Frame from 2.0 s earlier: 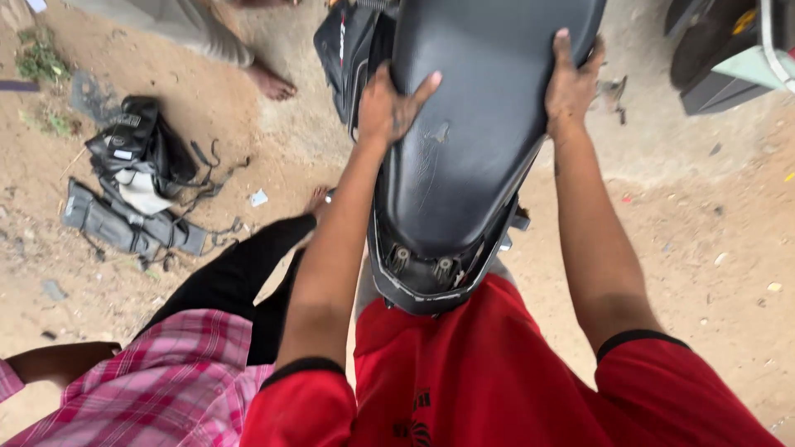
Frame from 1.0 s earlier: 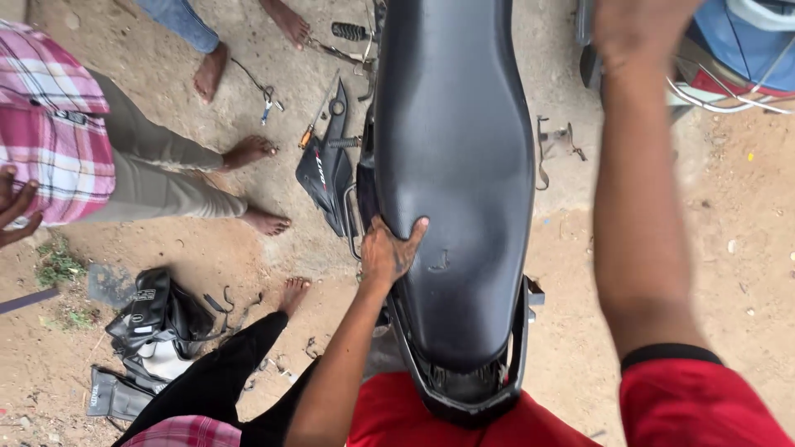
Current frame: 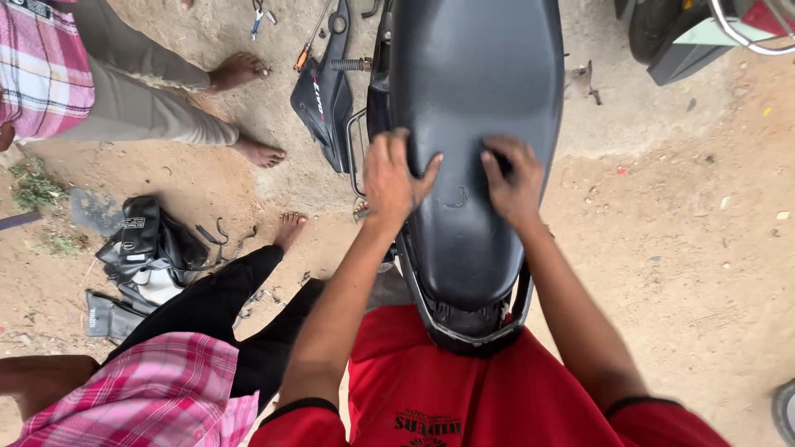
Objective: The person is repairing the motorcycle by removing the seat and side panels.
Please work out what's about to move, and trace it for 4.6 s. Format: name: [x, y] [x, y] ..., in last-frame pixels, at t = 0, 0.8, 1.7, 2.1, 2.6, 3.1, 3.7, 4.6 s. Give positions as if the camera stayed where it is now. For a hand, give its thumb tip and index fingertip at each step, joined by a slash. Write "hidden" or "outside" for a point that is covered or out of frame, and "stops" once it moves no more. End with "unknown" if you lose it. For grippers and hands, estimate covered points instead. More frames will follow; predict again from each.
black motorcycle seat: [475, 106] [481, 74] [481, 74] [481, 74] [481, 74] hidden hidden hidden
small bolt with washer: hidden hidden [550, 28] [550, 28] [550, 28] [531, 41] [543, 55] [570, 86]
left hand: [445, 161]/[395, 143] [445, 198]/[444, 194] [480, 204]/[471, 192] [597, 186]/[590, 177] [665, 244]/[663, 251] [533, 133]/[529, 134] [546, 122]/[540, 123] [576, 105]/[575, 100]
right hand: [484, 154]/[489, 140] [567, 261]/[481, 242] [624, 259]/[624, 243] [699, 181]/[705, 185] [674, 101]/[693, 103] [525, 44]/[528, 39] [517, 34]/[520, 32] [572, 76]/[560, 76]

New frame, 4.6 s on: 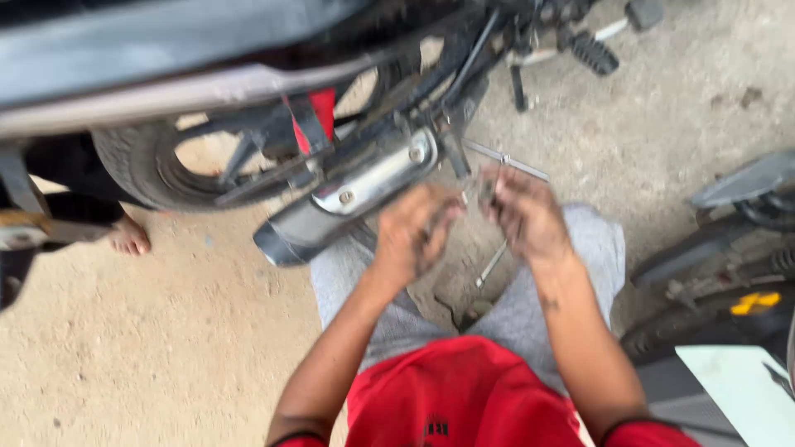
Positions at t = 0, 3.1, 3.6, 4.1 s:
small bolt with washer: [484, 192] outside outside outside
right hand: [502, 187]/[489, 173] outside outside outside

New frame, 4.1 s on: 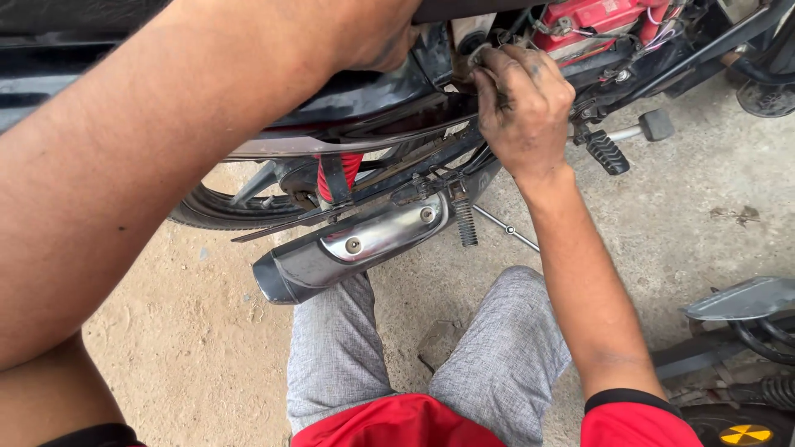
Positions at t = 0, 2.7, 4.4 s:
black motorcycle seat: [75, 19] [427, 38] [407, 31]
small bolt with washer: [481, 56] [526, 84] [487, 65]
left hand: [301, 14]/outside [364, 44]/outside [347, 27]/outside
right hand: [483, 66]/[488, 53] [460, 85]/[480, 91] [454, 77]/[465, 92]

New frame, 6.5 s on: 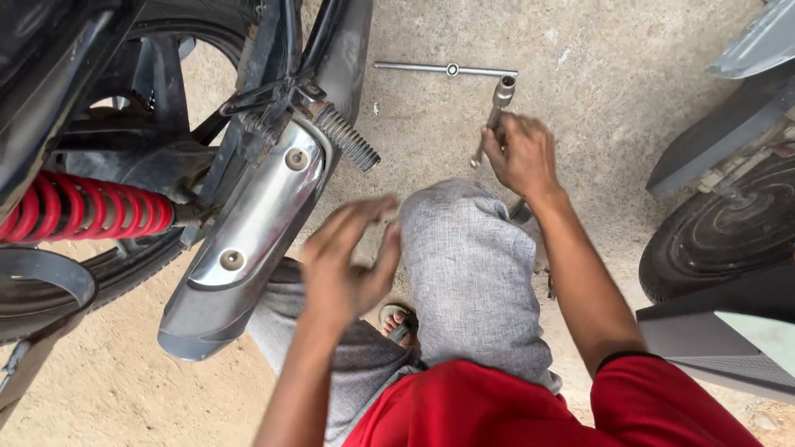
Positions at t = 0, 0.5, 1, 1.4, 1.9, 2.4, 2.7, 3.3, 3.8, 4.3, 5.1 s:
steel socket extension bar: [493, 122] [390, 310] [270, 321] outside hidden [253, 275] [216, 168] [166, 94] [315, 40] [237, 75] [284, 63]
steel sliding T-handle bar: [447, 70] [453, 79] [530, 147] [516, 298] [551, 358] outside outside outside [507, 354] [431, 401] outside
left hand: [396, 232]/[386, 197] [396, 277]/[395, 271] [288, 306]/[308, 306] [160, 352]/[237, 320] outside/[99, 334] [38, 189]/[212, 209] [64, 29]/[204, 70] outside [541, 237]/[616, 122] [409, 400]/[384, 392] [454, 434]/[411, 424]
right hand: [485, 135]/[494, 140] [444, 85]/[451, 63] [543, 165]/[537, 162] [467, 285]/[484, 272] [466, 298]/[485, 296] outside [415, 259]/[424, 240] [376, 268]/[354, 257] [581, 187]/[400, 193] [422, 263]/[451, 180] outside

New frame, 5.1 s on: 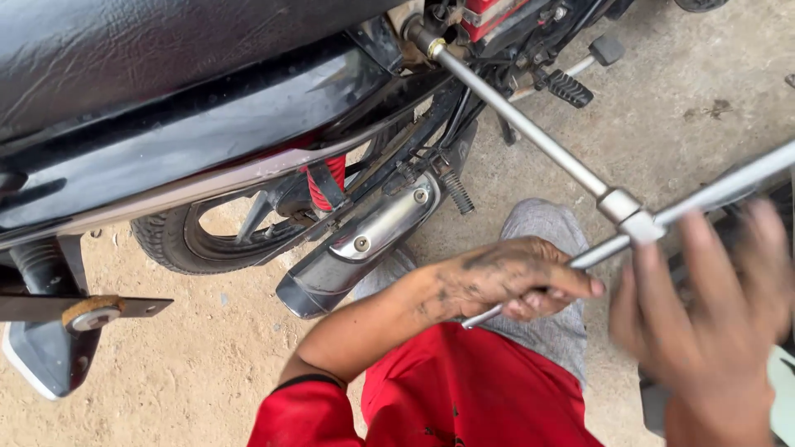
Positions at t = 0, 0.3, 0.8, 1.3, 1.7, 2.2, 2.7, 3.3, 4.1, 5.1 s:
steel socket extension bar: [522, 127] [518, 116] [518, 128] [517, 135] [515, 136] [499, 137] [494, 138] [528, 115] [540, 278] [578, 269]
steel sliding T-handle bar: [640, 232] [702, 191] [696, 185] [701, 192] [657, 216] [703, 208] [695, 212] [680, 200] [536, 338] [580, 319]
left hand: [594, 286]/[555, 303] [532, 208]/[551, 172] [595, 191]/[626, 127] [575, 267]/[559, 301] [517, 326]/[547, 257] [637, 300]/[678, 282] [669, 262]/[695, 260] [432, 39]/[473, 20] [538, 236]/[538, 238] unknown
right hand: [695, 322]/[626, 325] [607, 190]/[585, 188] [651, 170]/[580, 168] [607, 232]/[616, 179] [570, 211]/[614, 212] [632, 242]/[625, 235] [636, 255]/[629, 239] [595, 186]/[611, 182] [566, 307]/[563, 311] [598, 288]/[608, 286]

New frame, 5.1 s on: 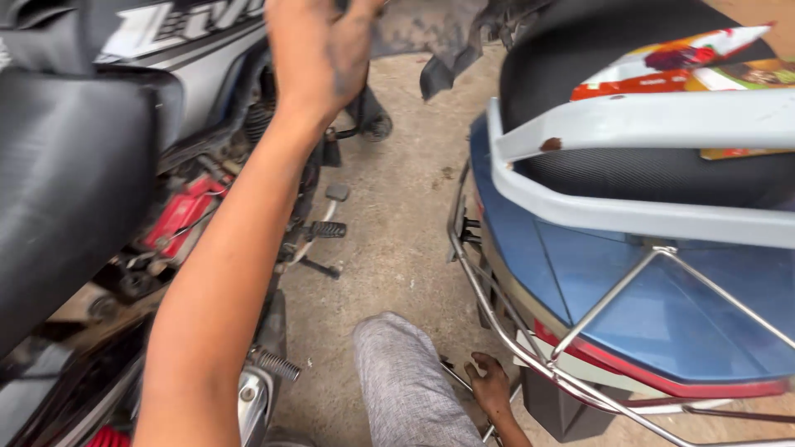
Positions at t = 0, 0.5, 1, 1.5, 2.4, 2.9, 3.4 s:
black Livo side panel: [429, 31] [232, 164] [357, 173] [283, 56] [323, 229] [307, 207] [300, 201]
left hand: outside outside [174, 430]/outside outside [223, 356]/[211, 341] [215, 311]/[229, 324] [203, 316]/[219, 319]
right hand: [466, 365]/[474, 356] [399, 234]/[328, 237] [391, 293]/[382, 206] [261, 314]/[255, 295] [365, 211]/[345, 207] [330, 174]/[316, 165] [329, 161]/[311, 146]

